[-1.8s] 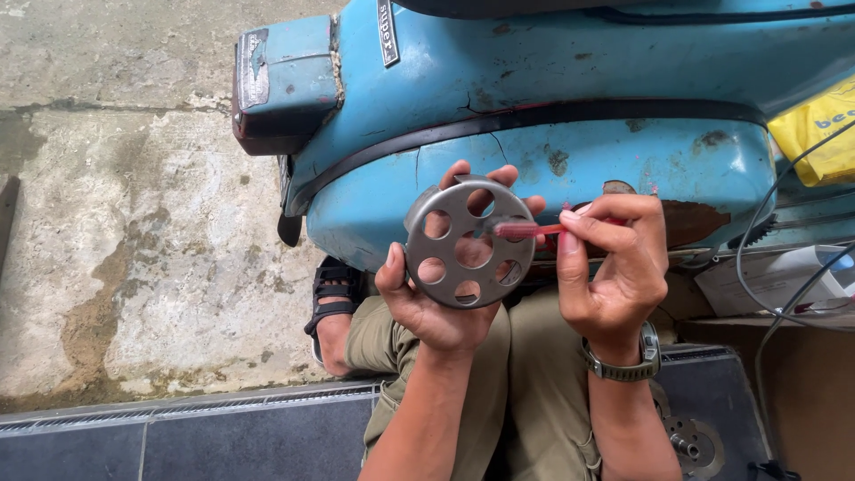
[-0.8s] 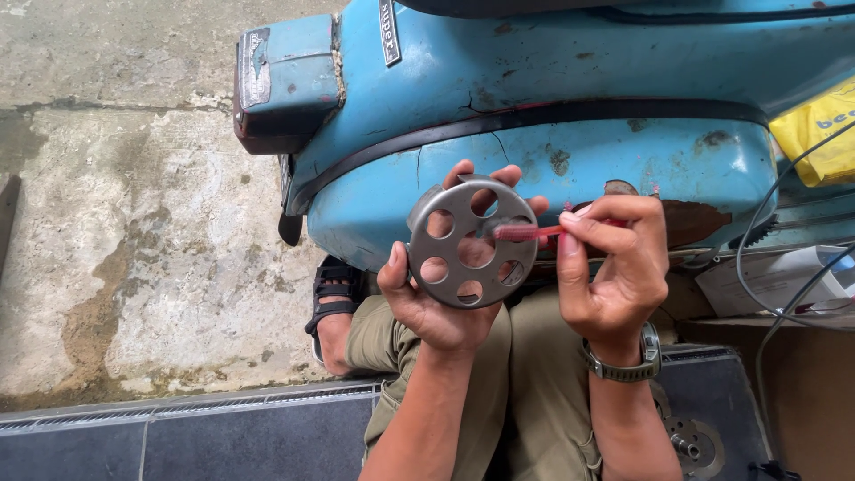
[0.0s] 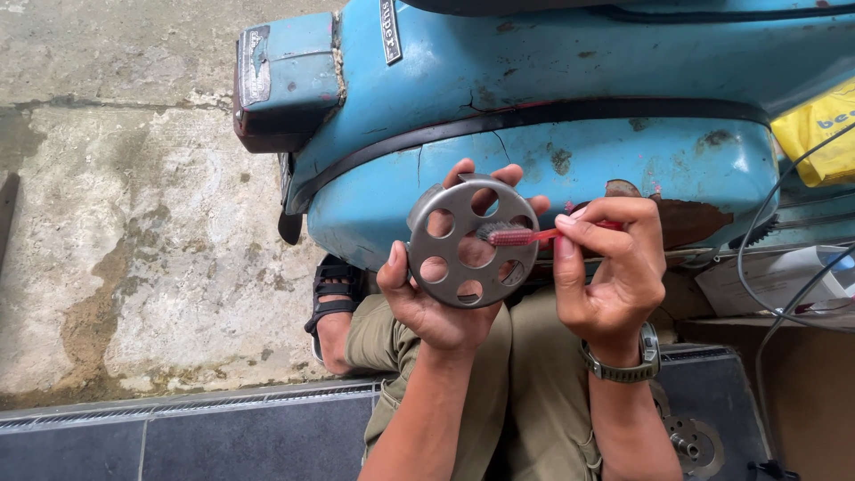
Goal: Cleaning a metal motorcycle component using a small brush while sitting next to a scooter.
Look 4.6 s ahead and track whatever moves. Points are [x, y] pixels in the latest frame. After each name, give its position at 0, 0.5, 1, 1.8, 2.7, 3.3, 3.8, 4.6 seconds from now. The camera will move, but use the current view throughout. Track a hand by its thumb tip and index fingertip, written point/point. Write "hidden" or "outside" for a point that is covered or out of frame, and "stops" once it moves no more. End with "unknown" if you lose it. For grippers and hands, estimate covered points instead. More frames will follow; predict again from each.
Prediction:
small red toothbrush: [544, 235] [543, 235] [545, 234] [544, 237] [552, 227] [560, 224] [555, 225] [550, 230]

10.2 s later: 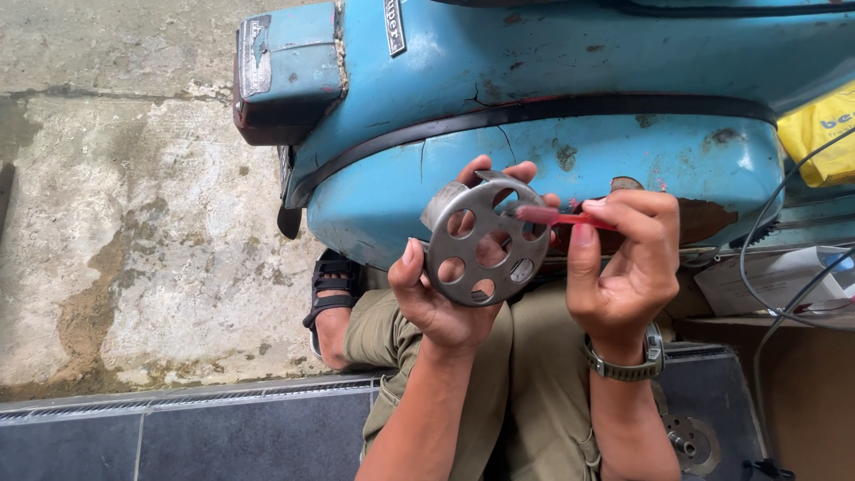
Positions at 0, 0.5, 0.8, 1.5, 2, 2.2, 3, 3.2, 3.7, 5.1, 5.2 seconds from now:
small red toothbrush: [570, 219] [549, 231] [549, 228] [570, 218] [565, 220] [546, 232] [548, 231] [562, 221] [562, 221] [558, 223] [556, 226]
right hand: [579, 226]/[592, 207] [565, 233]/[575, 218] [565, 232]/[575, 220] [580, 224]/[591, 213] [578, 224]/[587, 215] [563, 234]/[572, 224] [563, 233]/[570, 222] [575, 225]/[585, 215] [575, 225]/[584, 215] [574, 227]/[579, 215] [571, 231]/[579, 219]

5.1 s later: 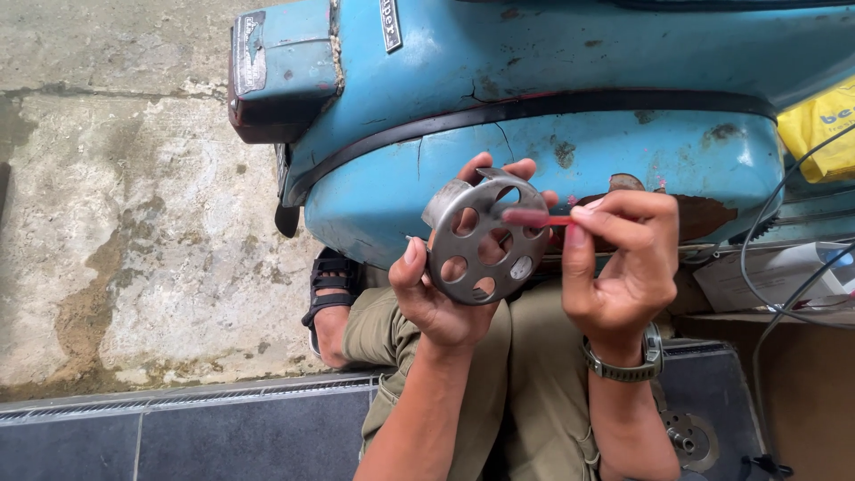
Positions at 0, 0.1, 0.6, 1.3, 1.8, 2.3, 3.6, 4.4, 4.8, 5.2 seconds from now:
small red toothbrush: [557, 220] [555, 224] [566, 217] [545, 230] [568, 213] [544, 232] [567, 215] [545, 235] [568, 216] [548, 231]
left hand: [415, 243]/[482, 155] [416, 247]/[484, 156] [414, 245]/[483, 155] [419, 248]/[487, 155] [422, 248]/[488, 155] [425, 251]/[490, 155] [427, 253]/[491, 155] [440, 255]/[495, 156] [442, 262]/[500, 157] [442, 259]/[507, 158]

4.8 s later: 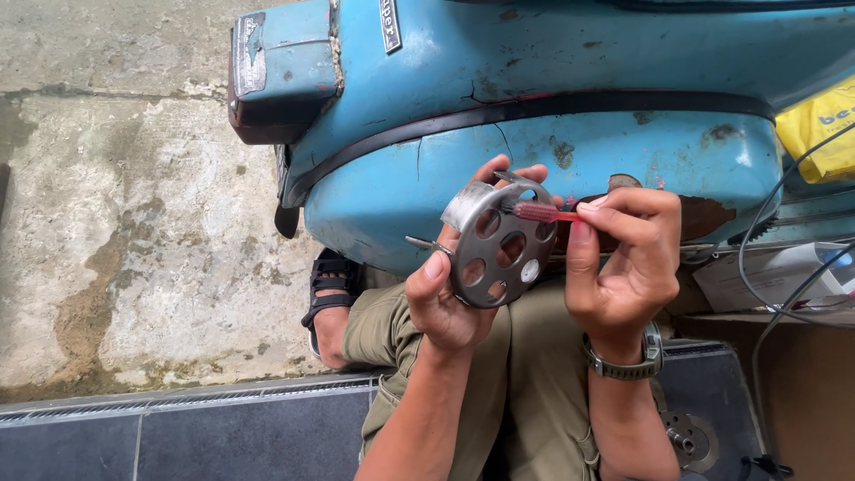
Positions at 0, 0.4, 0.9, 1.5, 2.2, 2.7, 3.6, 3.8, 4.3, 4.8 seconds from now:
small red toothbrush: [568, 216] [548, 231] [573, 213] [565, 220] [539, 244] [571, 220] [563, 228] [562, 225] [539, 244] [563, 226]
left hand: [442, 262]/[500, 157] [442, 259]/[506, 159] [460, 248]/[511, 156] [443, 240]/[515, 159] [431, 241]/[519, 164] [451, 242]/[521, 164] [433, 237]/[513, 161] stops
right hand: [577, 222]/[586, 212] [563, 232]/[568, 221] [581, 219]/[589, 210] [574, 226]/[582, 214] [553, 239]/[560, 228] [580, 222]/[590, 212] [574, 229]/[582, 218] [574, 227]/[582, 215] [555, 239]/[562, 230] [574, 227]/[583, 214]

